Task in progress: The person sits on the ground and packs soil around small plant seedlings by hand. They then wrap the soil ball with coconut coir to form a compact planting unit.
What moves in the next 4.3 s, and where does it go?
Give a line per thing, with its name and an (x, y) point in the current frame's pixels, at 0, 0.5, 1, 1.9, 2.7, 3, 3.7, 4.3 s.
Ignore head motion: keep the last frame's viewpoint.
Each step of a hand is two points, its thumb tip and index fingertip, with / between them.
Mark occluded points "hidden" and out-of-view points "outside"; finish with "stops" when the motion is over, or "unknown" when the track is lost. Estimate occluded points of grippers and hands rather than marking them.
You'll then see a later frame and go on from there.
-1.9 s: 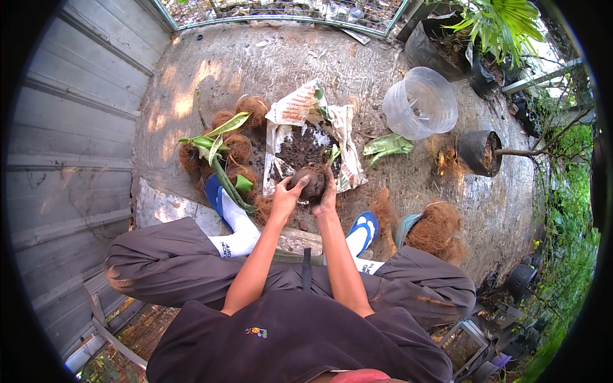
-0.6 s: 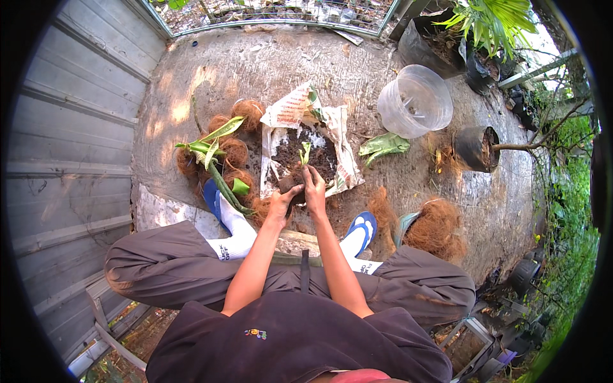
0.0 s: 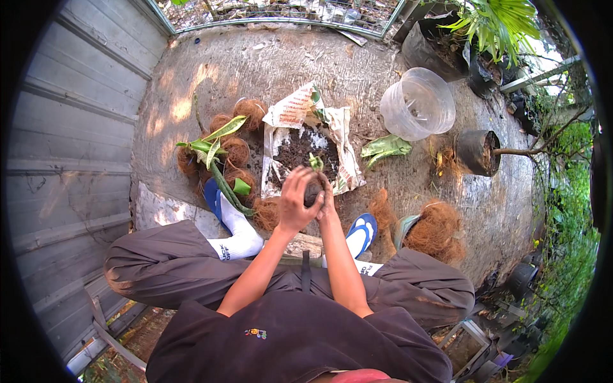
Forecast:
soil ball with green seedling: (311, 190) (290, 193) (301, 196) (303, 195) (305, 193) (303, 196) (307, 194) (301, 193)
left hand: (323, 193)/(312, 175) (291, 188)/(286, 184) (312, 198)/(307, 187) (314, 199)/(308, 189) (309, 191)/(305, 178) (307, 193)/(301, 184) (308, 192)/(305, 176) (299, 183)/(296, 177)
right hand: (322, 173)/(307, 173) (299, 179)/(288, 180) (311, 176)/(295, 176) (311, 177)/(298, 179) (314, 177)/(301, 176) (312, 180)/(300, 180) (314, 175)/(303, 174) (309, 174)/(296, 175)

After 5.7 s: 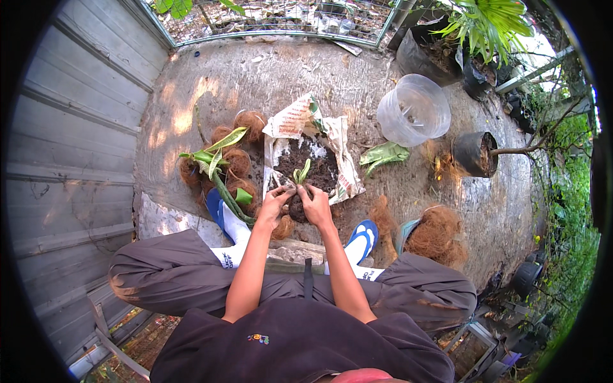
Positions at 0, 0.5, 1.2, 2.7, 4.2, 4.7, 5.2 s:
soil ball with green seedling: (298, 206) (297, 207) (301, 204) (304, 207) (309, 198) stops
left hand: (291, 189)/(292, 189) (292, 192)/(292, 192) (298, 190)/(297, 189) (314, 204)/(313, 200) (318, 202)/(307, 185) (320, 206)/(309, 191) (319, 204)/(308, 192)
right hand: (299, 186)/(304, 186) (300, 188)/(303, 187) (309, 183)/(308, 186) (305, 186)/(295, 185) (316, 181)/(301, 181) stops

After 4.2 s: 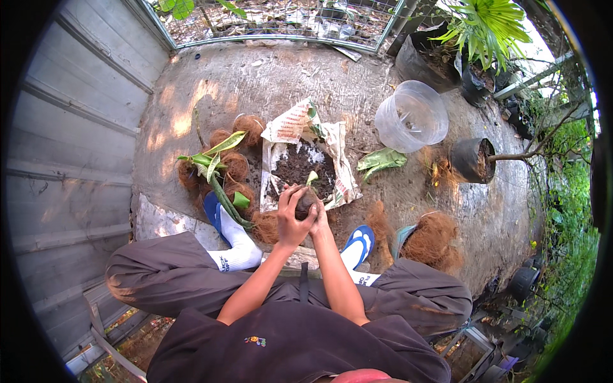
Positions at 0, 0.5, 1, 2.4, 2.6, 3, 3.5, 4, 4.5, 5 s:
soil ball with green seedling: (306, 203) (306, 208) (305, 207) (301, 205) (299, 201) (298, 202) (298, 201) (299, 202) (293, 197) (299, 209)
left hand: (314, 207)/(303, 190) (317, 211)/(306, 196) (316, 209)/(305, 197) (311, 206)/(290, 194) (314, 204)/(291, 191) (315, 206)/(291, 191) (315, 206)/(290, 190) (315, 207)/(293, 192) (301, 194)/(287, 183) (310, 210)/(306, 201)

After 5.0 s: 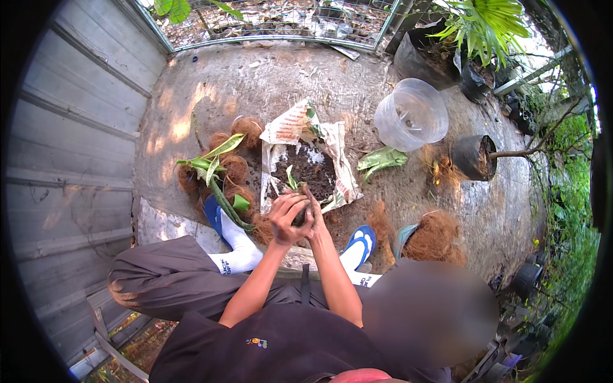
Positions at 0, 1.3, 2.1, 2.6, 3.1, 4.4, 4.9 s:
soil ball with green seedling: (299, 211) (308, 214) (311, 204) (287, 198) (290, 196) (304, 211) (302, 209)
left hand: (310, 212)/(306, 203) (321, 220)/(312, 207) (316, 215)/(311, 191) (293, 196)/(280, 186) (297, 196)/(282, 184) (316, 216)/(306, 200) (314, 213)/(302, 198)
right hand: (308, 189)/(289, 189) (317, 192)/(307, 194) (328, 190)/(309, 189) (297, 191)/(297, 185) (303, 189)/(297, 183) (313, 190)/(306, 192) (310, 189)/(299, 188)

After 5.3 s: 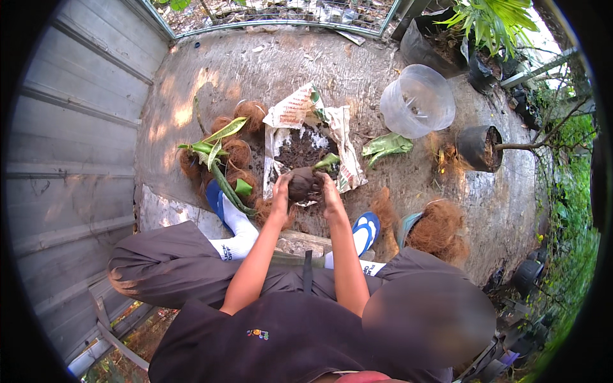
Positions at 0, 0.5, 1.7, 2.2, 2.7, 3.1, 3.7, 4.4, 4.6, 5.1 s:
soil ball with green seedling: (304, 184) (285, 185) (301, 188) (304, 187) (303, 187) (304, 185) (301, 186) (282, 168) (287, 170) (300, 181)
clump of brown coconut coir: (440, 222) (440, 222) (449, 229) (452, 229) (486, 246) (444, 212) (343, 180) (318, 149) (318, 149) (337, 163)
left hand: (290, 174)/(298, 173) (266, 175)/(288, 169) (289, 173)/(305, 173) (289, 174)/(307, 175) (288, 174)/(306, 174) (288, 173)/(308, 173) (286, 173)/(309, 169) (264, 158)/(283, 150) (267, 159)/(288, 151) (281, 163)/(304, 159)
right hand: (323, 171)/(309, 171) (315, 174)/(308, 172) (436, 218)/(448, 234) (447, 234)/(451, 241) (490, 266)/(495, 265) (454, 209)/(446, 181) (363, 162)/(357, 158) (468, 173)/(468, 159) (454, 181)/(450, 180) (381, 171)/(403, 175)

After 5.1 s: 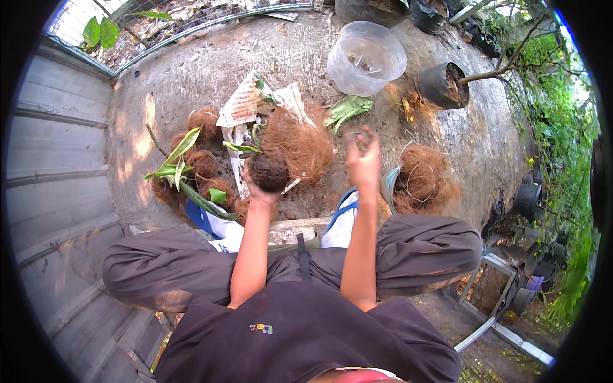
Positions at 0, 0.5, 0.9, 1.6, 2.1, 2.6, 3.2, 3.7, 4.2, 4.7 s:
soil ball with green seedling: (268, 171) (268, 171) (267, 170) (265, 163) (290, 155) (283, 163) (280, 160) (288, 156) (313, 155) (296, 158)
clump of brown coconut coir: (298, 143) (334, 134) (296, 147) (282, 154) (296, 147) (306, 157) (296, 155) (291, 149) (315, 150) (298, 153)
left hand: (245, 160)/(265, 148) (247, 159)/(270, 145) (243, 163)/(262, 147) (249, 160)/(258, 151) (280, 152)/(258, 145) (271, 158)/(282, 152) (264, 152)/(267, 146) (273, 164)/(273, 144) (295, 166)/(276, 145) (297, 162)/(282, 144)
right hand: (343, 137)/(369, 134) (331, 144)/(342, 136) (302, 157)/(309, 142) (274, 162)/(281, 147) (298, 156)/(308, 141) (304, 151)/(313, 141) (301, 155)/(309, 148) (283, 160)/(296, 137) (315, 139)/(320, 134) (297, 148)/(318, 131)

